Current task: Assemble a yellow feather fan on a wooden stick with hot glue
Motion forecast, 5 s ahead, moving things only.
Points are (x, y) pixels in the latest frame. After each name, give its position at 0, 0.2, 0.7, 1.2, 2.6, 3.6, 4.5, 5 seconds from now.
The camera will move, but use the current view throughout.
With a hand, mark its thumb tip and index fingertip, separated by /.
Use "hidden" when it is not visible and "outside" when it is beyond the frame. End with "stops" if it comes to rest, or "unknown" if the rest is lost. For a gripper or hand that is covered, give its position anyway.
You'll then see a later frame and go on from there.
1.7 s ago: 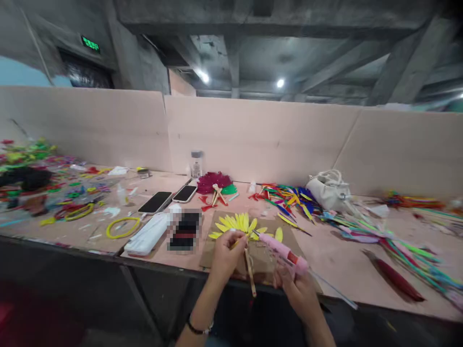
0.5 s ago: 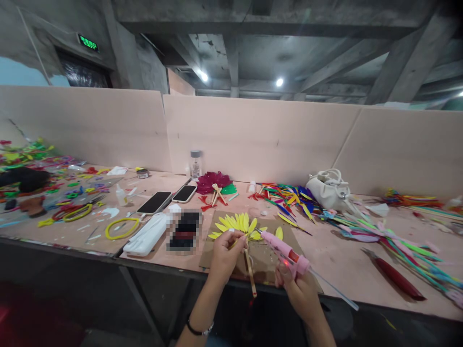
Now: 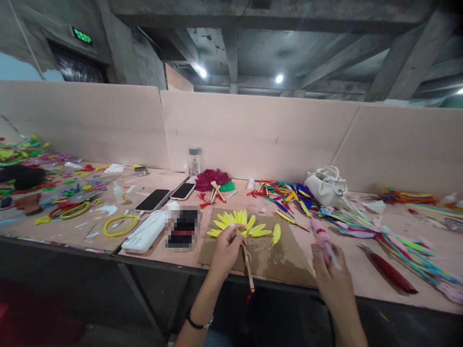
pink hot glue gun: (323, 240) (323, 252) (328, 261) stops
yellow feather: (239, 231) (243, 237) (255, 247) (291, 232) (268, 224) (265, 225) stops
left hand: (243, 234)/(245, 229) (244, 234)/(246, 233) (244, 233)/(255, 238) (245, 244)/(241, 245) (246, 232)/(245, 245) (246, 231)/(244, 246) (243, 226)/(241, 240) (245, 229)/(242, 244)
right hand: (314, 248)/(314, 248) (325, 260)/(328, 254) (269, 248)/(262, 239) (284, 233)/(285, 232) (267, 222)/(272, 224) (265, 222)/(272, 219) (252, 226)/(252, 227) (251, 228)/(251, 232)

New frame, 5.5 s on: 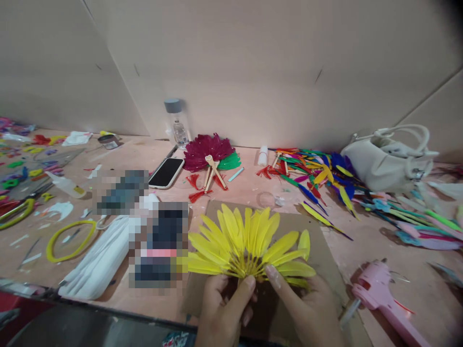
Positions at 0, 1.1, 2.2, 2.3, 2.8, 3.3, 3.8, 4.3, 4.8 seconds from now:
left hand: (255, 273)/(248, 280) (256, 273)/(249, 283) (254, 274)/(247, 281) (255, 274)/(247, 281) (255, 276)/(245, 280) (255, 272)/(248, 284) (264, 274)/(261, 284) (264, 273)/(260, 289) (264, 276)/(258, 286)
right hand: (268, 265)/(265, 262) (267, 268)/(265, 268) (266, 270)/(263, 270) (266, 269)/(263, 269) (265, 268)/(262, 268) (272, 268)/(266, 267) (285, 258)/(279, 263) (284, 260)/(279, 263) (265, 269)/(260, 267)

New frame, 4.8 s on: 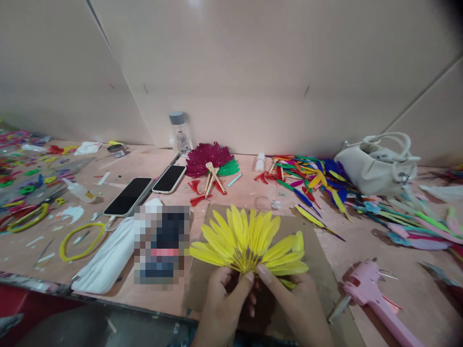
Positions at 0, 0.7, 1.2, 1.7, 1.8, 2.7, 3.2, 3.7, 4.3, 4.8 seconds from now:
yellow feather fan on wooden stick: (246, 246) (274, 241) (272, 241) (267, 243) (262, 246) (245, 251) (246, 244) (241, 246) (238, 242) (235, 241)
yellow feather: hidden hidden hidden hidden hidden hidden hidden (336, 200) (341, 200) (377, 260)
left hand: (258, 271)/(253, 282) (242, 267)/(243, 268) (243, 266)/(247, 288) (257, 278)/(251, 262) (261, 283)/(256, 261) (258, 274)/(254, 287) (256, 273)/(255, 274) (259, 273)/(256, 276) (255, 269)/(253, 272) (246, 263)/(252, 269)
right hand: (259, 265)/(256, 264) (285, 262)/(285, 267) (285, 261)/(289, 275) (281, 263)/(282, 274) (277, 263)/(279, 276) (264, 266)/(265, 271) (297, 262)/(289, 255) (345, 204)/(348, 205) (342, 210)/(341, 211) (351, 264)/(330, 256)

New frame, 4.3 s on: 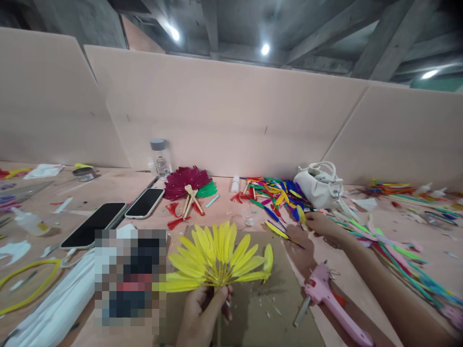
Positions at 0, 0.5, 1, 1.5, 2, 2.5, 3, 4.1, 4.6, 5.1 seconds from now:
yellow feather fan on wooden stick: (216, 261) (213, 261) (213, 266) (220, 264) (222, 267) (223, 269) (224, 270) (222, 275) stops
yellow feather: (302, 216) (314, 258) (274, 253) (262, 253) (258, 254) (255, 254) (255, 256) (254, 256) (257, 256) (252, 252)
left hand: (231, 283)/(231, 290) (224, 280)/(230, 288) (224, 280)/(226, 300) (233, 286)/(233, 299) (235, 288)/(235, 303) (235, 290)/(235, 311) (234, 290)/(233, 308) (234, 289)/(232, 318) (237, 290)/(236, 317) (238, 289)/(234, 309)
right hand: (303, 225)/(303, 225) (298, 264)/(288, 261) (262, 257)/(257, 258) (259, 259)/(259, 240) (253, 259)/(254, 241) (253, 260)/(253, 242) (254, 261)/(254, 243) (259, 256)/(265, 240) (251, 263)/(251, 269) (248, 262)/(248, 261)

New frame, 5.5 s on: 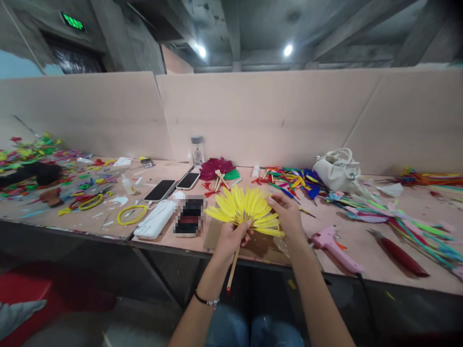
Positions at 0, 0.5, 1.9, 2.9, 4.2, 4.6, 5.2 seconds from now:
pink hot glue gun: (333, 246) (333, 246) (333, 246) (309, 232) (282, 236) stops
yellow feather: (263, 203) (265, 202) (258, 231) (243, 241) (242, 234) stops
left hand: (255, 221)/(251, 230) (256, 222)/(252, 231) (239, 216)/(243, 223) (250, 224)/(249, 228) (248, 224)/(249, 230) stops
right hand: (267, 199)/(269, 197) (262, 204)/(262, 203) (256, 229)/(253, 227) (295, 241)/(297, 236) (275, 244)/(275, 260) (275, 243)/(275, 263) (274, 243)/(276, 265)

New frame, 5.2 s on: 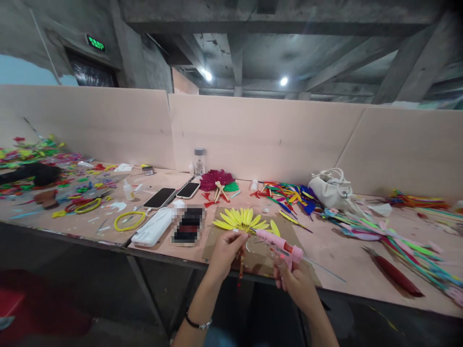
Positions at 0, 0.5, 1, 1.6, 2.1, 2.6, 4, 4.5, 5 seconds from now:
pink hot glue gun: (282, 246) (283, 246) (284, 245) (285, 244) (310, 239) (330, 259) (348, 268) stops
yellow feather fan on wooden stick: (241, 222) (241, 222) (241, 222) (241, 222) (241, 222) (241, 222) (247, 218) (250, 221) (254, 227)
yellow feather: (243, 243) (243, 243) (243, 242) (244, 240) (243, 238) (245, 235) (283, 267) (292, 232) (285, 235)
left hand: (249, 233)/(248, 242) (249, 234)/(248, 242) (249, 233)/(247, 241) (248, 233)/(249, 238) (247, 240)/(247, 245) (251, 239)/(252, 235) (246, 236)/(245, 238) (252, 237)/(248, 239) (257, 245)/(251, 247)
right hand: (274, 254)/(276, 278) (275, 253)/(276, 277) (276, 252)/(277, 276) (277, 251)/(277, 273) (302, 245)/(293, 246) (331, 264)/(335, 265) (281, 266)/(279, 263) (290, 235)/(293, 230) (282, 236)/(287, 236)

